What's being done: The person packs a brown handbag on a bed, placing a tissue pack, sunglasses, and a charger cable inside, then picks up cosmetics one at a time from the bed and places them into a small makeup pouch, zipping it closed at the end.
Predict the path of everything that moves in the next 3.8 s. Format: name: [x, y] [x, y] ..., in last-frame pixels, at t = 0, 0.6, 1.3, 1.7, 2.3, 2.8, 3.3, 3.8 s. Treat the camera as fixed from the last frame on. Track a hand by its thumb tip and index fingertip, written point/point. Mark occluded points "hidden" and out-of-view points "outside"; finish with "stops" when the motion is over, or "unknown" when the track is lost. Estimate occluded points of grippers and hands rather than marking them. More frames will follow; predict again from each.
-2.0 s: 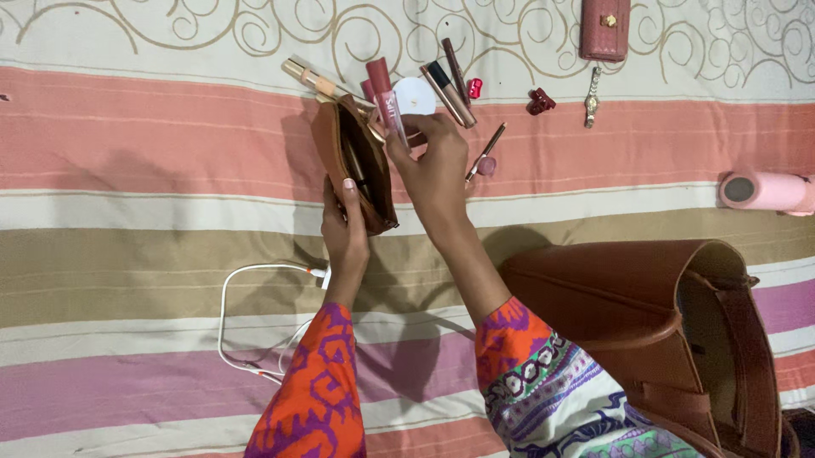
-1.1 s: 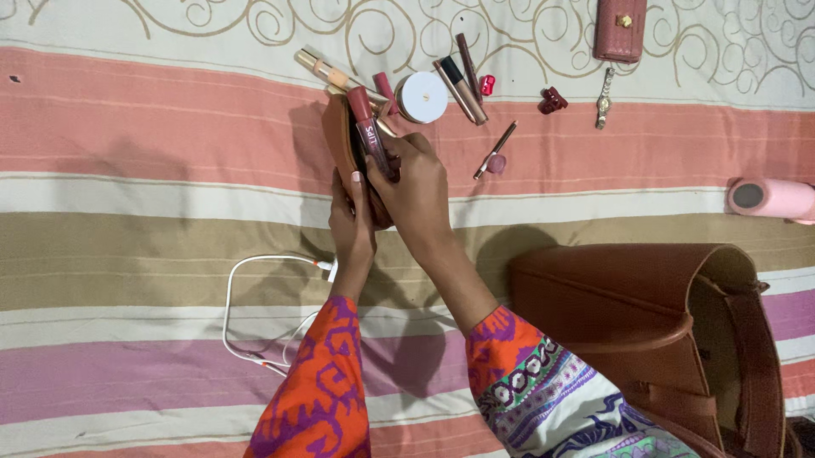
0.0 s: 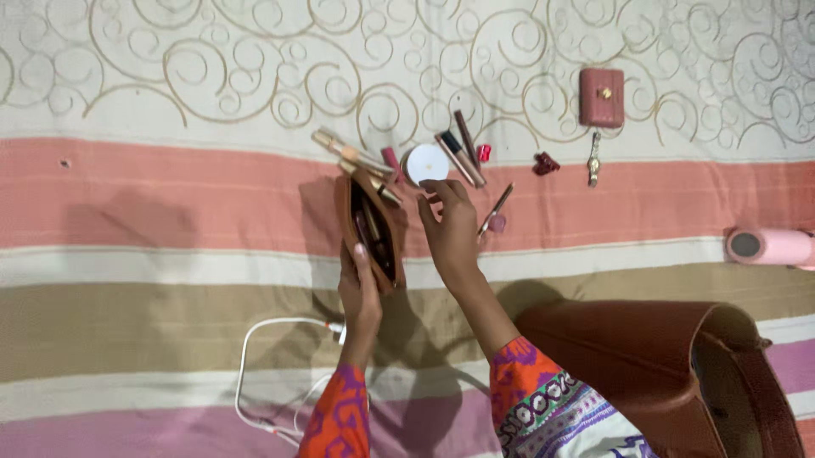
concealer tube with black cap: [462, 158] [462, 158] [458, 153] [460, 148] [398, 162] [365, 216] [371, 222] [374, 225]
right hand: [420, 196]/[422, 182] [451, 163]/[458, 144] [471, 171]/[476, 160] [462, 165]/[468, 165] [407, 196]/[413, 186] [373, 251]/[382, 236] [374, 258]/[388, 246] [383, 249]/[392, 245]

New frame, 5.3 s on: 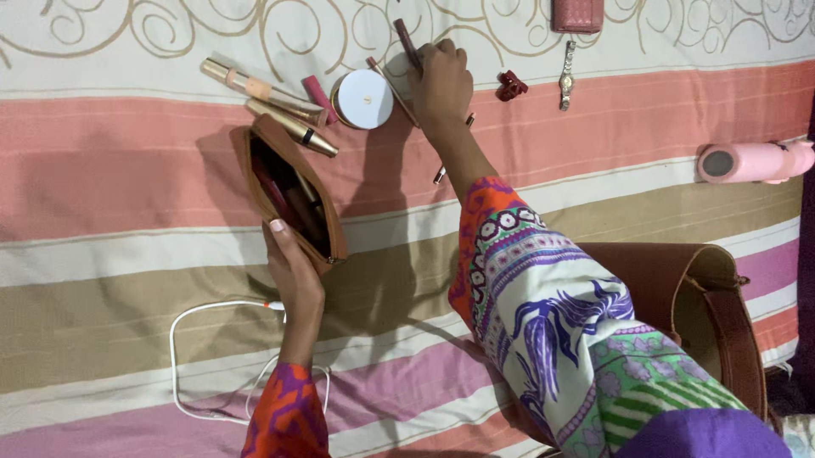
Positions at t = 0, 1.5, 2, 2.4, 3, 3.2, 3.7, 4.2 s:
thick maroon makeup pencil: [411, 51] [322, 102] [279, 161] hidden hidden hidden hidden hidden
right hand: [398, 45]/[412, 28] [315, 121]/[330, 113] [284, 196]/[298, 175] [285, 195]/[297, 179] [358, 134]/[361, 127] [389, 115]/[391, 105] [406, 89]/[410, 72] [402, 101]/[409, 88]

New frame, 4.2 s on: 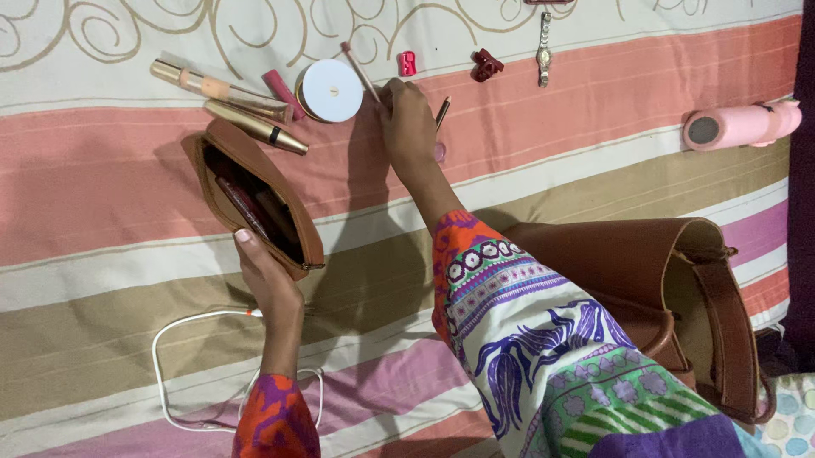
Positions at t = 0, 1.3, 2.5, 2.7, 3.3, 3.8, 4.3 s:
slim pink lip liner: [364, 78] [280, 110] hidden hidden hidden hidden hidden
small round mauve cosmetic: [439, 151] [439, 151] [439, 151] [439, 151] [437, 149] [439, 151] [425, 139]
left hand: [240, 233]/[258, 210] [250, 226]/[249, 198] [251, 225]/[247, 198] [249, 226]/[253, 201] [243, 233]/[262, 214] stops
right hand: [369, 87]/[375, 73] [301, 165]/[304, 146] [317, 178]/[317, 167] [370, 130]/[373, 121] [428, 140]/[446, 115] [427, 138]/[445, 121] [415, 136]/[430, 116]

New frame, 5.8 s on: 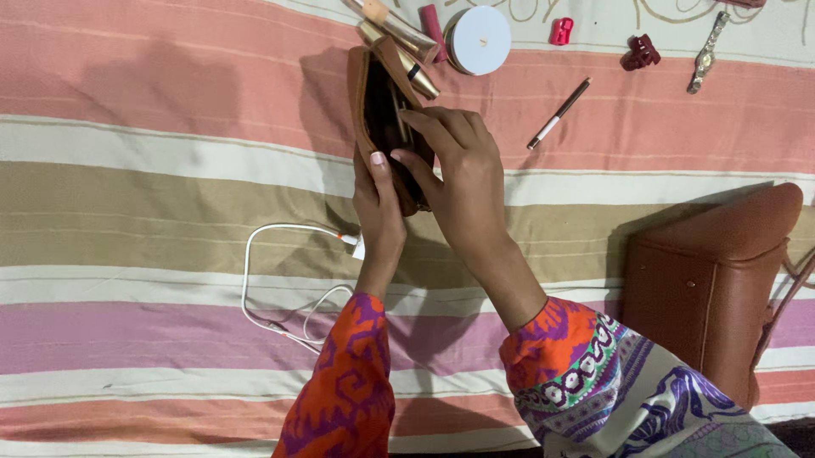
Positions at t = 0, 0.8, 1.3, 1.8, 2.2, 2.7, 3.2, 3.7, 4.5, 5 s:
small brown makeup pouch: [388, 121] [386, 131] [378, 134] [375, 134] [376, 135] [379, 134] [385, 134] [388, 128] stops
thin brown pencil with white label: [559, 113] [559, 113] [559, 113] [564, 119] [565, 119] [558, 102] [519, 81] [438, 89] [401, 142] [400, 141]
left hand: [374, 153]/[367, 127] [364, 163]/[373, 148] [357, 166]/[370, 156] [354, 166]/[365, 155] [358, 169]/[366, 155] [361, 168]/[370, 155] [367, 165]/[373, 150] [371, 158]/[380, 145] [373, 157]/[374, 133] [372, 154]/[377, 135]
right hand: [399, 154]/[408, 114] [530, 101]/[545, 81] [568, 104]/[581, 89] [580, 101]/[598, 95] [567, 107]/[573, 113] [562, 103]/[568, 102] [521, 96]/[531, 89] [445, 123]/[453, 108] [406, 142]/[421, 128] [416, 135]/[424, 122]

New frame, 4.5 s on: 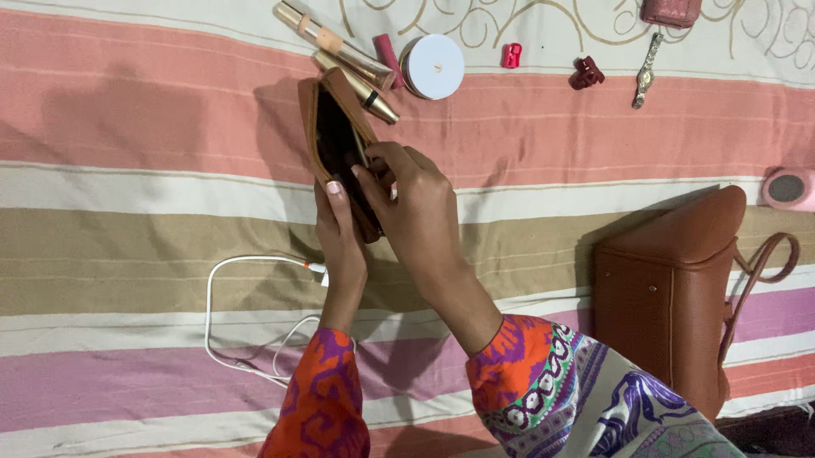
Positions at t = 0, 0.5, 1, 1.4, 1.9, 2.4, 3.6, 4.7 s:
small brown makeup pouch: [341, 150] [341, 151] [341, 162] [327, 163] [325, 166] [327, 167] [341, 152] [347, 160]
bright pink sharpener: [511, 55] [511, 55] [511, 55] [511, 55] [510, 62] [499, 58] [360, 151] [356, 197]
left hand: [329, 186]/[332, 161] [329, 183]/[336, 163] [320, 194]/[336, 183] [310, 201]/[325, 188] [308, 203]/[320, 186] [309, 201]/[324, 187] [328, 186]/[339, 166] [328, 190]/[336, 172]
right hand: [359, 170]/[373, 156] [368, 163]/[375, 150] [529, 79]/[535, 75] [536, 66]/[546, 57] [507, 52]/[524, 52] [498, 58]/[512, 52] [362, 168]/[379, 145] [391, 123]/[393, 112]

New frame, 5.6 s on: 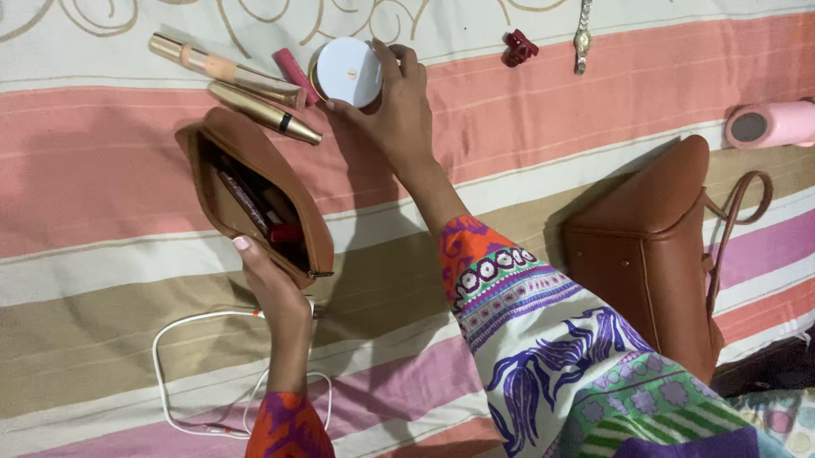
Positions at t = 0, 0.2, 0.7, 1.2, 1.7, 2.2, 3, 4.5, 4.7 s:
small brown makeup pouch: [261, 196] [259, 196] [264, 193] [271, 189] [266, 175] [261, 177] [274, 186] stops
round white compact: [349, 73] [348, 73] [345, 70] [309, 108] [289, 174] [277, 197] stops
gold bangle: hidden hidden hidden [333, 73] [333, 73] [333, 73] [331, 72] [288, 117] [267, 167]
left hand: [239, 242]/[267, 218] [240, 244]/[270, 218] [242, 238]/[268, 215] [251, 229]/[269, 203] [258, 217]/[259, 189] [255, 222]/[254, 192] [255, 222]/[248, 189] [260, 216]/[267, 190] [251, 216]/[263, 188]
right hand: [305, 95]/[370, 9] [309, 102]/[366, 9] [321, 97]/[366, 22] [291, 165]/[326, 66] [275, 229]/[273, 127] [299, 247]/[243, 187] [342, 103]/[334, 84] [305, 147]/[306, 129] [278, 190]/[286, 171]

